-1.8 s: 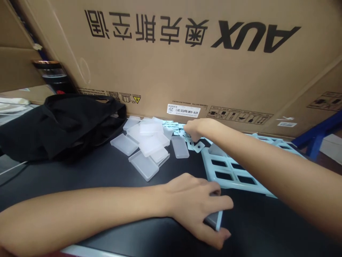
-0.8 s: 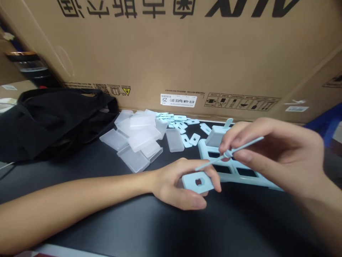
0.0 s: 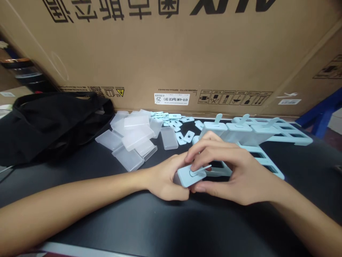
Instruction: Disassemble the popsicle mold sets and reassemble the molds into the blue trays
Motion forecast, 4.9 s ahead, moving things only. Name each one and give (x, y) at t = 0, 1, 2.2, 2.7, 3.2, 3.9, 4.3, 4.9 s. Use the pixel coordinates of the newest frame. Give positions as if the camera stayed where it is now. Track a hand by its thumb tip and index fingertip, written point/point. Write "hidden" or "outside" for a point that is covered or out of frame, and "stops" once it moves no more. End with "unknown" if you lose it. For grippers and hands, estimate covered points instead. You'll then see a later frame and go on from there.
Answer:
clear popsicle mold with blue lid: (188, 176) (220, 141) (217, 143) (218, 137) stops
blue popsicle stick: (199, 170) (231, 131) (224, 132) (224, 122) stops
clear popsicle mold: (169, 138) (169, 138) (169, 138) (174, 153) (189, 177) (190, 180) hidden hidden
blue slotted mold lid: (189, 136) (189, 136) (189, 136) (189, 136) (189, 136) (189, 136) (187, 143) (192, 155)
left hand: (187, 193)/(203, 174) (197, 178)/(209, 174) (193, 164)/(196, 158) (191, 174)/(183, 172) (195, 182)/(189, 167) (203, 187)/(193, 167) (202, 204)/(197, 203) (217, 213)/(208, 213)
right hand: (196, 186)/(196, 177) (225, 143)/(226, 135) (221, 136)/(230, 141) (200, 155)/(200, 158) (199, 161)/(198, 164) (197, 158)/(195, 163) (192, 164)/(188, 163) (194, 161)/(194, 162)

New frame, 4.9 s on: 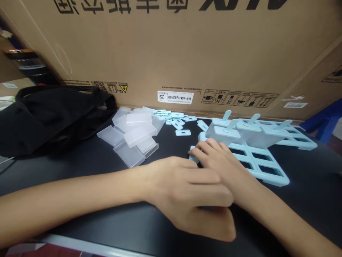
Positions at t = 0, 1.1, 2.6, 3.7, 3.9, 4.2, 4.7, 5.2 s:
clear popsicle mold: hidden (189, 189) (182, 169) (179, 195) (183, 194) (187, 190) (179, 158) (188, 150)
blue slotted mold lid: (193, 154) (200, 141) (196, 165) (197, 199) (200, 198) (203, 192) (198, 165) (200, 155)
blue popsicle stick: hidden hidden hidden hidden (163, 114) (165, 115) (221, 126) (226, 134)
left hand: (219, 213)/(210, 213) (193, 213)/(219, 202) (189, 179)/(201, 160) (211, 236)/(208, 207) (212, 236)/(206, 205) (213, 228)/(208, 198) (208, 191)/(207, 167) (207, 178)/(199, 151)
right hand: (196, 160)/(195, 162) (200, 150)/(209, 135) (196, 170)/(195, 159) (170, 119)/(169, 119) (170, 119)/(171, 119) (175, 120)/(174, 120) (230, 118)/(235, 119) (231, 129)/(236, 129)

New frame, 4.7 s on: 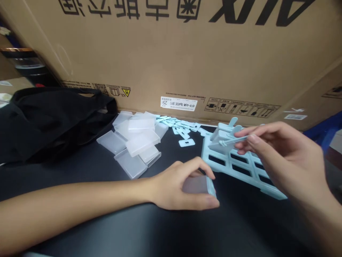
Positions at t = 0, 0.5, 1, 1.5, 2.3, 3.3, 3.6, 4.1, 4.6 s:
clear popsicle mold: (197, 186) (194, 175) (193, 175) (194, 176) (197, 172) (272, 156) (255, 152) (249, 156) (249, 156)
blue slotted mold lid: (211, 187) (208, 173) (209, 175) (206, 177) (209, 173) (292, 150) (272, 146) (259, 150) (257, 150)
blue popsicle stick: (231, 141) (237, 151) (246, 155) (232, 176) (222, 175) (303, 144) (282, 139) (266, 144) (266, 146)
left hand: (219, 213)/(216, 185) (217, 198)/(208, 167) (218, 203)/(208, 162) (204, 192)/(207, 164) (206, 189)/(209, 162) (207, 195)/(223, 175) (207, 195)/(221, 177) (207, 196)/(219, 181) (208, 195)/(215, 183)
right hand: (241, 135)/(246, 135) (244, 148)/(248, 147) (247, 155)/(239, 170) (230, 177)/(231, 176) (214, 188)/(217, 172) (295, 155)/(303, 150) (276, 152)/(277, 147) (270, 153)/(267, 155) (269, 154)/(266, 157)

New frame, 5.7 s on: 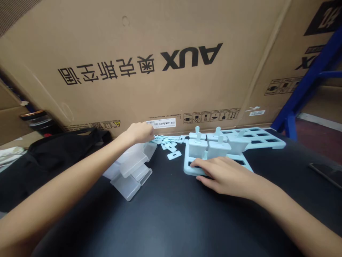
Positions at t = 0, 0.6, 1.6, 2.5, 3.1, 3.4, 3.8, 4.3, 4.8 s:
blue popsicle stick: hidden hidden hidden hidden (180, 148) (176, 180) (170, 188) (160, 200) (170, 198)
clear popsicle mold: (134, 162) (134, 162) (134, 162) (134, 162) (134, 162) (134, 162) (136, 165) (174, 209) (183, 204)
blue slotted mold lid: hidden hidden hidden hidden (190, 151) (190, 181) (187, 193) (190, 201) (195, 195)
left hand: (153, 138)/(150, 138) (155, 128)/(154, 127) (161, 144)/(159, 141) (159, 143)/(162, 141) (183, 156)/(181, 152) (180, 185)/(180, 179) (142, 171)/(139, 155) (171, 228)/(175, 187) (181, 226)/(180, 191)
right hand: (201, 174)/(196, 171) (205, 173)/(205, 173) (207, 175)/(205, 174) (208, 176)/(207, 175) (197, 167)/(196, 160) (189, 185)/(190, 186) (196, 197)/(194, 196) (192, 211)/(191, 202) (201, 203)/(198, 196)

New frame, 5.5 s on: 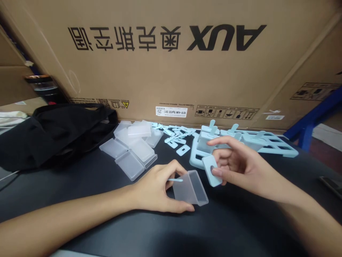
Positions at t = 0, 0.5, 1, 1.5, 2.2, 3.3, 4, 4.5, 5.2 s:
blue popsicle stick: (175, 180) (180, 186) (179, 192) (181, 197) (179, 203) (179, 205) (177, 196) (177, 191) (175, 187)
clear popsicle mold: (190, 188) (186, 188) (184, 188) (185, 188) (189, 194) (188, 196) (185, 195) (183, 188) (181, 185)
blue slotted mold lid: (212, 171) (198, 185) (194, 184) (191, 180) (195, 185) (196, 188) (196, 180) (203, 187) (200, 181)
left hand: (194, 213)/(184, 180) (189, 206)/(186, 178) (190, 205)/(190, 173) (189, 203)/(192, 178) (184, 213)/(197, 180) (184, 213)/(199, 180) (182, 218)/(182, 175) (186, 211)/(186, 172) (186, 207)/(180, 181)
right hand: (212, 169)/(208, 147) (197, 181)/(193, 170) (194, 177)/(188, 171) (193, 174)/(185, 167) (197, 208)/(180, 171) (195, 210)/(179, 174) (199, 193)/(185, 171) (193, 181)/(181, 179) (203, 177)/(176, 170)

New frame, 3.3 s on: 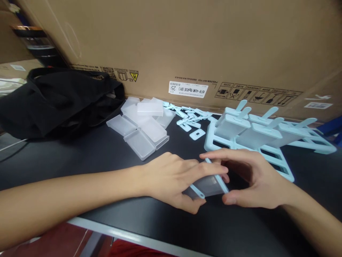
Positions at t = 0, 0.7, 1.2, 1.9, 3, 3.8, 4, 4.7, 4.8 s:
blue popsicle stick: (197, 191) (195, 182) (193, 176) (192, 172) (191, 174) (192, 179) (191, 176) (187, 155) (186, 155)
clear popsicle mold: (207, 183) (203, 181) (200, 174) (199, 171) (198, 173) (200, 181) (202, 176) (197, 154) (195, 155)
blue slotted mold lid: (217, 176) (218, 168) (229, 176) (225, 170) (219, 170) (232, 194) (211, 200) (197, 186) (203, 187)
left hand: (201, 199)/(224, 169) (199, 204)/(203, 161) (203, 198)/(204, 158) (205, 195)/(198, 167) (203, 199)/(203, 165) (200, 205)/(207, 174) (203, 203)/(205, 173) (206, 176)/(195, 154) (206, 175)/(195, 153)
right hand: (219, 200)/(202, 159) (222, 183)/(210, 157) (217, 169)/(206, 166) (228, 166)/(200, 155) (227, 180)/(221, 175) (250, 215)/(230, 199) (241, 216)/(236, 209) (197, 201)/(184, 170) (202, 197)/(190, 176)

